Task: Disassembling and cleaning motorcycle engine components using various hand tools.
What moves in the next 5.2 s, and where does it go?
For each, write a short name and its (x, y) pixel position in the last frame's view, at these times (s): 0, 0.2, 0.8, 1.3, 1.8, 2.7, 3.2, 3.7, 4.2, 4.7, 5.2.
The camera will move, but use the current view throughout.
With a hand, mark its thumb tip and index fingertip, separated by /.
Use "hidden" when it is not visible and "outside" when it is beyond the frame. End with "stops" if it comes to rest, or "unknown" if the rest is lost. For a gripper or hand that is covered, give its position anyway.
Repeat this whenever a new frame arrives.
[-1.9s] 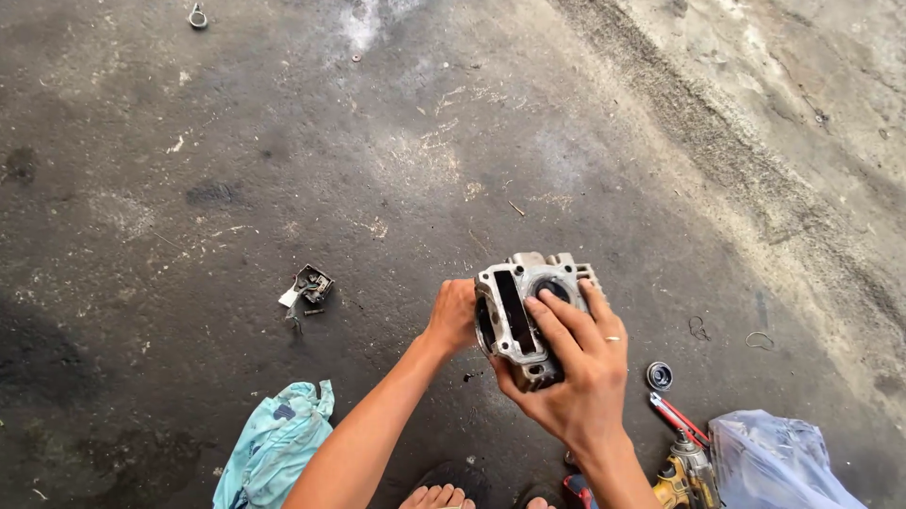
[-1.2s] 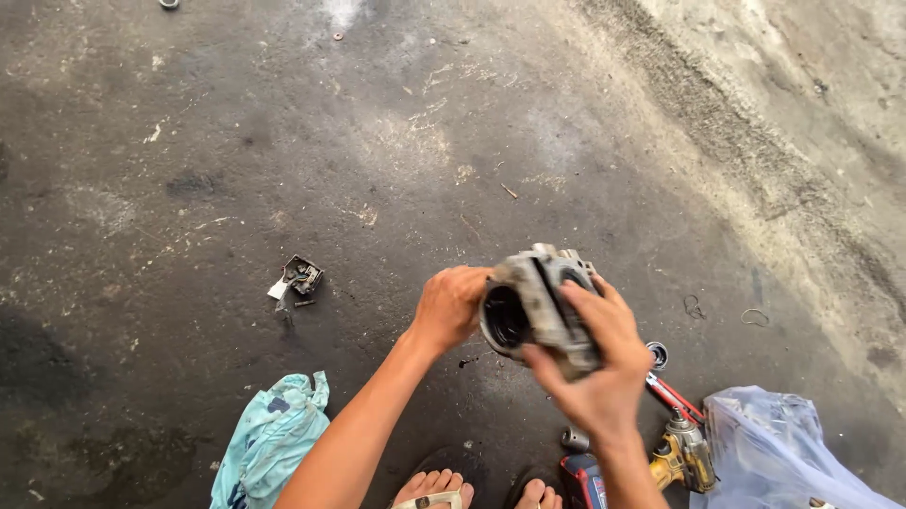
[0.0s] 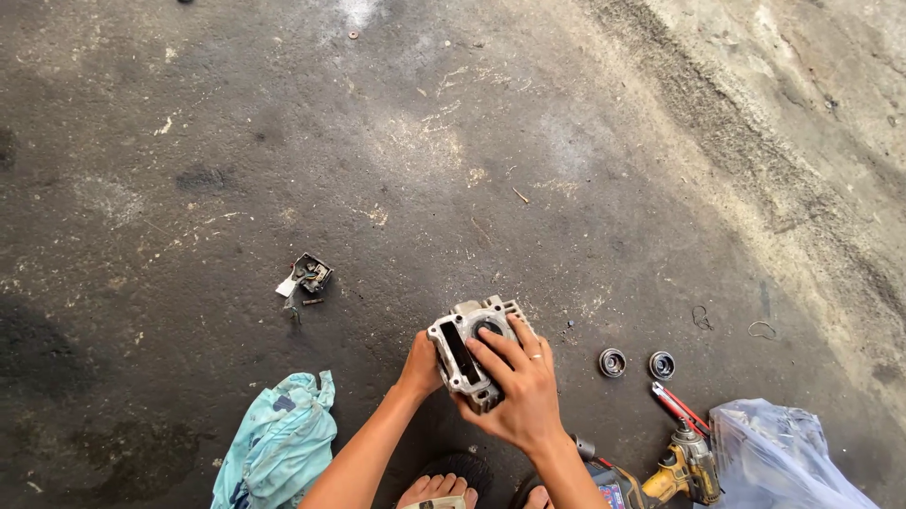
aluminum cylinder head: (476, 349) (475, 343) (489, 338) (540, 322) (550, 307) (493, 347) (504, 343) (597, 309) (560, 312) (544, 349) (568, 352)
left hand: (469, 351)/(481, 340) (466, 348)/(477, 337) (471, 344)/(478, 338) (501, 317)/(491, 324) (485, 304)/(498, 304) (473, 348)/(475, 342) (477, 349)/(478, 343) (526, 308)/(544, 287) (492, 316)/(503, 319) (482, 351)/(487, 353) (428, 361)/(423, 357)
right hand: (460, 393)/(468, 343) (460, 386)/(468, 336) (472, 385)/(486, 335) (508, 384)/(540, 319) (516, 350)/(551, 302) (478, 386)/(496, 334) (485, 389)/(510, 339) (556, 371)/(606, 308) (532, 357)/(572, 304) (508, 372)/(536, 328) (584, 358)/(586, 358)

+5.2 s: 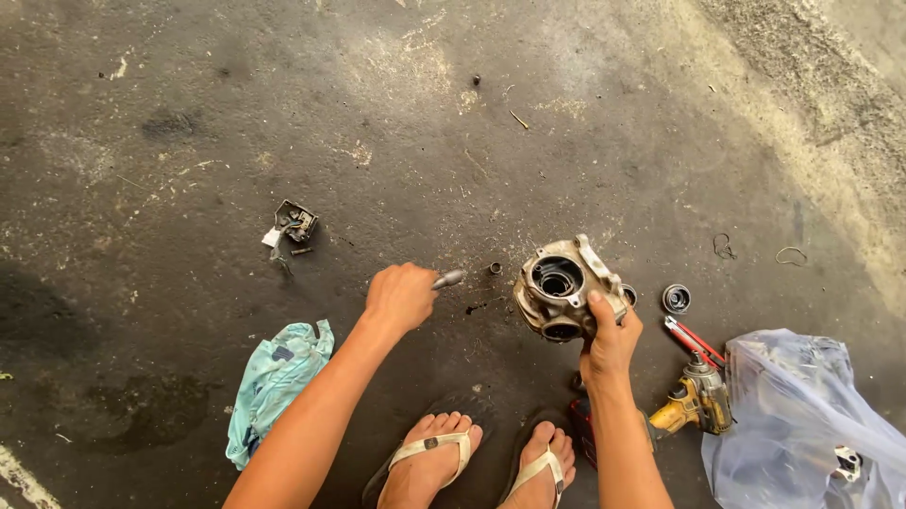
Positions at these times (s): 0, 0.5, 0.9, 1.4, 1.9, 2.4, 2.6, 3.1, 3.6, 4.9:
aluminum cylinder head: (569, 290) (565, 296) (572, 326) (546, 302) (442, 246) (439, 288) stops
steel socket extension bar: (442, 281) (400, 284) (366, 287) (342, 301) (342, 301) (342, 301) (342, 301) (342, 301) (342, 301) hidden
turquoise rag: (276, 385) (276, 385) (276, 385) (277, 454) (214, 472) hidden hidden hidden hidden hidden
left hand: (429, 295)/(425, 291) (392, 277)/(390, 281) (360, 301)/(347, 299) (344, 428)/(340, 406) (226, 380)/(210, 346) (105, 133)/(91, 106) (69, 53)/(83, 66) (100, 79)/(120, 91) (139, 81)/(135, 77) (479, 93)/(481, 90)
right hand: (595, 292)/(598, 291) (589, 298)/(594, 297) (594, 348)/(602, 325) (578, 314)/(587, 311) (424, 327)/(431, 296) (374, 338)/(371, 305) unknown

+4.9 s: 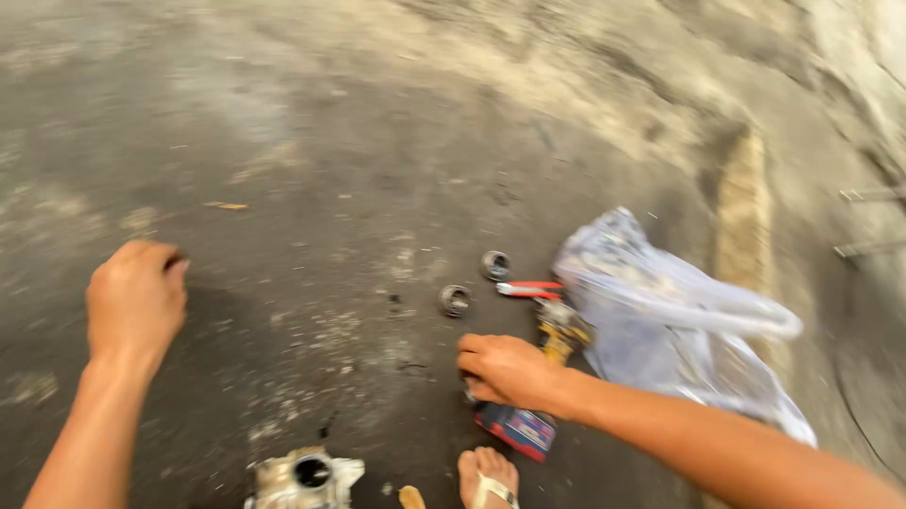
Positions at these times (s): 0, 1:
left hand: (180, 274)/(181, 267) (681, 375)/(674, 358)
right hand: (474, 385)/(475, 373) (650, 451)/(646, 425)

